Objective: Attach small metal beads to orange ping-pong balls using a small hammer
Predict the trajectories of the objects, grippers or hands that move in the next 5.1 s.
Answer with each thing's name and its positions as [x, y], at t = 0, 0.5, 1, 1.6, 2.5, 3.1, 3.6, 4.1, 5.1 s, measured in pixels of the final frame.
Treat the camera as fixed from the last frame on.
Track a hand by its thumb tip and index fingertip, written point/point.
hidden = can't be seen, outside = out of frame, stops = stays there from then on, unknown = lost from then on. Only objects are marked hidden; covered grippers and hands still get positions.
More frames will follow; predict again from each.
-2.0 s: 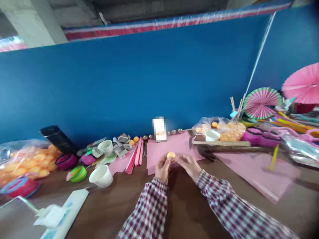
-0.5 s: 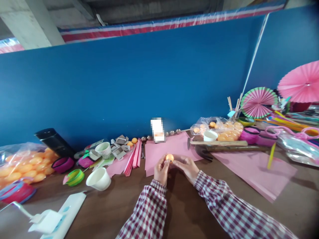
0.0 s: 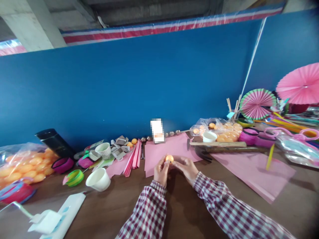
left hand: [169, 160]/[168, 154] [170, 161]/[169, 155] [168, 160]/[167, 154] [165, 158]/[171, 157] [168, 160]/[171, 156] [169, 161]/[174, 160] [167, 160]/[172, 158] unknown
right hand: [175, 163]/[171, 156] [175, 162]/[172, 157] [175, 160]/[171, 156] [170, 166]/[170, 157] [173, 167]/[170, 157] [174, 168]/[169, 158] [171, 168]/[168, 159] stops

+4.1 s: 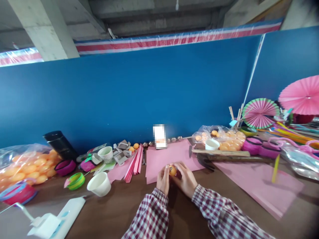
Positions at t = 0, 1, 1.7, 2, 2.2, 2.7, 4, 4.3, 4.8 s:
orange ping-pong ball: [172, 171] [172, 171] [173, 169] [174, 165] [180, 160] [181, 163] [183, 161] stops
right hand: [172, 175]/[171, 165] [172, 177]/[170, 164] [174, 173]/[172, 163] [176, 170]/[175, 161] [181, 164]/[181, 157] [183, 165]/[183, 159] stops

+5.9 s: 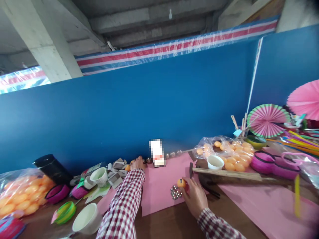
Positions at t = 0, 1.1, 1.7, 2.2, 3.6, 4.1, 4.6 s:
orange ping-pong ball: [181, 183] [181, 183] [181, 182] [182, 183] [167, 213] hidden hidden
left hand: [145, 164]/[142, 159] [145, 163]/[142, 158] [144, 163]/[142, 155] [147, 159]/[145, 151] [166, 219]/[164, 205] unknown
right hand: [184, 187]/[183, 179] [184, 187]/[183, 179] [185, 188]/[183, 179] [185, 188]/[183, 179] [185, 192]/[179, 184] [191, 186]/[186, 182] [189, 188]/[182, 186]

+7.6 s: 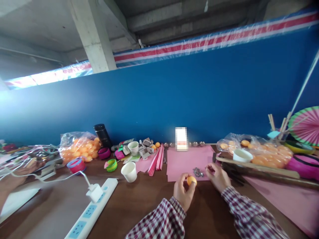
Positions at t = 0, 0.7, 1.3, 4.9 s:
orange ping-pong ball: [192, 181] [191, 179] [188, 175] [188, 175]
left hand: [194, 182]/[192, 177] [194, 182]/[190, 173] [191, 181]/[187, 171] [191, 181]/[187, 172]
right hand: [207, 169]/[207, 169] [205, 170]/[204, 168] [195, 176]/[194, 178] [192, 177]/[194, 181]

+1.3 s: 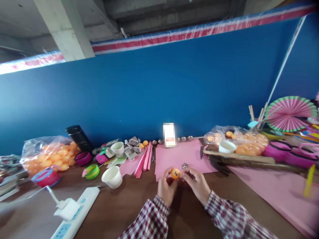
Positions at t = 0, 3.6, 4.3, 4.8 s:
right hand: [182, 174]/[181, 176] [180, 176]/[182, 180] [180, 177]/[180, 176] [181, 177]/[176, 171]

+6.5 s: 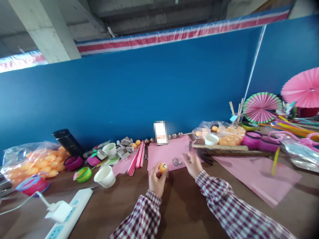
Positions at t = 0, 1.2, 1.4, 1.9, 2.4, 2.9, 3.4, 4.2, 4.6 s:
left hand: [168, 170]/[162, 162] [165, 169]/[163, 161] [167, 170]/[162, 161] [168, 171]/[164, 163] [167, 169]/[164, 163] [168, 170]/[164, 163] [168, 170]/[164, 163] [160, 166]/[160, 161] [163, 168]/[162, 161]
right hand: [182, 156]/[180, 155] [186, 161]/[184, 161] [187, 161]/[184, 161] [185, 161]/[184, 163] [186, 162]/[184, 162] [186, 161]/[183, 160] [185, 162]/[183, 163] [171, 169]/[170, 172] [169, 169]/[169, 170]

